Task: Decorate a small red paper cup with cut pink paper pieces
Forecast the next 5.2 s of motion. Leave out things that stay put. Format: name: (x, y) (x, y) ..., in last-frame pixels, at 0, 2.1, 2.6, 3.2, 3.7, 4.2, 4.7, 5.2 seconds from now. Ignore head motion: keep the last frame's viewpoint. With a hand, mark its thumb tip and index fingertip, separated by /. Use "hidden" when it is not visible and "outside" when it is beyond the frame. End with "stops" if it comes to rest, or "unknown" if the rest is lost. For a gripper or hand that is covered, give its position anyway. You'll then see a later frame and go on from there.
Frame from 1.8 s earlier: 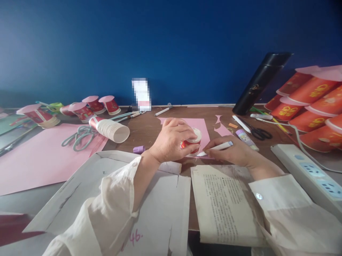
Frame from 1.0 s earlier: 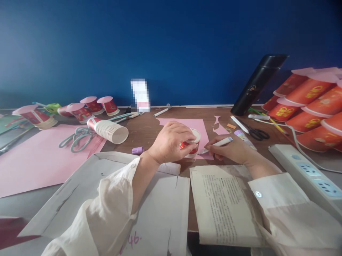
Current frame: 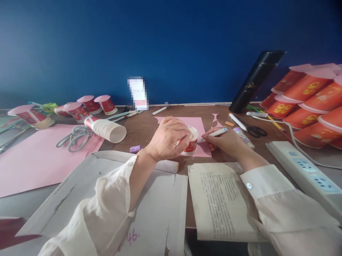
small red paper cup: (190, 141) (191, 138) (190, 138) (188, 145) (184, 142) (182, 143) (181, 142) (185, 141)
white marker pen: (215, 134) (181, 120) (195, 132) (230, 163) (188, 160) (193, 163) (201, 166) (223, 123)
right hand: (202, 137)/(205, 139) (179, 136)/(182, 133) unknown

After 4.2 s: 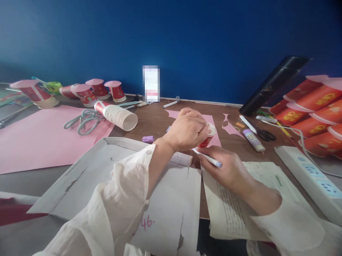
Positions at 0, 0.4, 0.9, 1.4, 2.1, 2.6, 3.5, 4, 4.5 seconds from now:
small red paper cup: (207, 136) (206, 135) (218, 131) (230, 122) (179, 100) (163, 105) stops
white marker pen: (208, 159) (218, 161) (250, 118) (239, 125) (245, 123) (240, 125) (232, 133) (225, 131) (249, 118)
pink paper sheet with scalloped edge: (208, 122) (208, 122) (208, 122) (208, 122) (208, 122) (208, 122) (202, 130) (203, 130) (209, 106)
left hand: (208, 126)/(205, 138) (209, 126)/(206, 138) (210, 127)/(208, 137) (215, 143)/(204, 101) (180, 114)/(167, 103) (164, 108)/(146, 90) (181, 130)/(181, 127) (186, 131)/(186, 130) (203, 119)/(191, 122)
right hand: (200, 156)/(195, 153) (212, 159)/(207, 153) (234, 116)/(233, 113) (223, 127)/(220, 124) (228, 125)/(226, 121) (227, 127)/(225, 121) (215, 132)/(221, 130) (213, 135)/(217, 130) (228, 124)/(230, 119)

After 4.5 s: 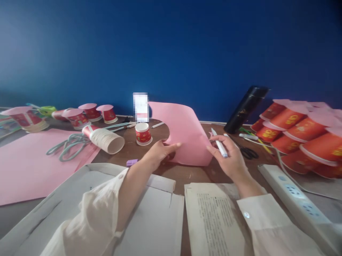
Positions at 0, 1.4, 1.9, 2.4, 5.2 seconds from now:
white marker pen: (219, 144) (205, 143) stops
pink paper sheet with scalloped edge: (184, 134) (180, 124) (203, 100) (182, 115) (171, 127)
black-handled scissors: (246, 151) (242, 134) (230, 136) (215, 137) (196, 145)
left hand: (184, 142)/(175, 144) (179, 137)/(181, 140) (193, 127)/(192, 129) (192, 140)/(194, 142) (179, 129)/(187, 135)
right hand: (208, 146)/(210, 141) (237, 135)/(241, 132) unknown

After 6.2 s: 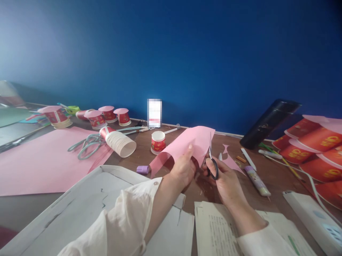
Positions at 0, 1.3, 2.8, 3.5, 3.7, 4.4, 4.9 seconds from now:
black-handled scissors: (211, 161) (212, 161) (218, 162) (219, 162) (219, 163) (221, 164) (221, 165)
right hand: (206, 160)/(202, 158) (206, 162)/(203, 158) (212, 162)/(208, 160) (213, 163)/(209, 160) (213, 163)/(209, 160) (216, 165)/(211, 161) (217, 167)/(212, 163)

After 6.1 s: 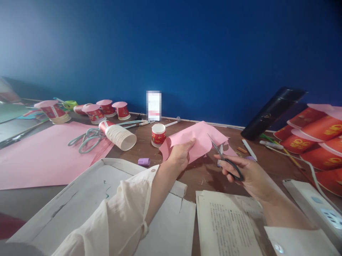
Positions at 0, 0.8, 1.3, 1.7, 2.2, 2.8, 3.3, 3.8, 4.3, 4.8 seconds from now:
pink paper sheet with scalloped edge: (196, 136) (196, 137) (197, 138) (197, 138) (198, 139) (199, 140) (199, 140) (200, 141) (200, 141) (201, 144)
black-handled scissors: (223, 159) (224, 159) (225, 160) (226, 160) (227, 160) (229, 162) (228, 162) (230, 163) (231, 163) (231, 166)
left hand: (195, 138)/(193, 136) (195, 138)/(193, 136) (198, 140)/(196, 139) (199, 140)/(197, 139) (199, 141)/(196, 139) (200, 141)/(198, 141) (202, 142)/(199, 143) (203, 142)/(200, 142) (203, 142)/(199, 142) (204, 145)/(201, 144)
right hand: (219, 160)/(213, 156) (220, 162)/(215, 158) (223, 165)/(216, 162) (223, 164)/(217, 161) (223, 164)/(218, 161) (225, 169)/(219, 162) (225, 168)/(218, 164) (226, 169)/(219, 163) (227, 170)/(220, 164) (227, 172)/(219, 164)

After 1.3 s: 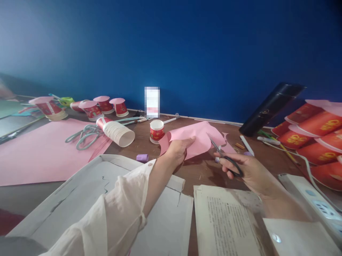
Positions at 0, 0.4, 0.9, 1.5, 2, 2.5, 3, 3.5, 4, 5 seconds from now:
pink paper sheet with scalloped edge: (196, 134) (196, 134) (196, 135) (197, 135) (197, 136) (198, 137) (198, 137) (199, 140) stops
black-handled scissors: (223, 155) (224, 155) (225, 155) (226, 157) (226, 157) (228, 158) (228, 159) (228, 161) stops
left hand: (196, 135)/(195, 134) (197, 136)/(195, 135) (197, 137)/(195, 135) (198, 137)/(196, 137) (200, 138)/(197, 139) (201, 138)/(198, 138) (201, 138)/(197, 138) (202, 141)/(199, 140) (203, 141)/(199, 141) (204, 146)/(198, 146)
right hand: (221, 160)/(214, 157) (221, 160)/(215, 156) (221, 159)/(216, 156) (223, 164)/(216, 157) (222, 163)/(216, 159) (224, 164)/(217, 158) (224, 165)/(218, 160) (225, 167)/(217, 159) stops

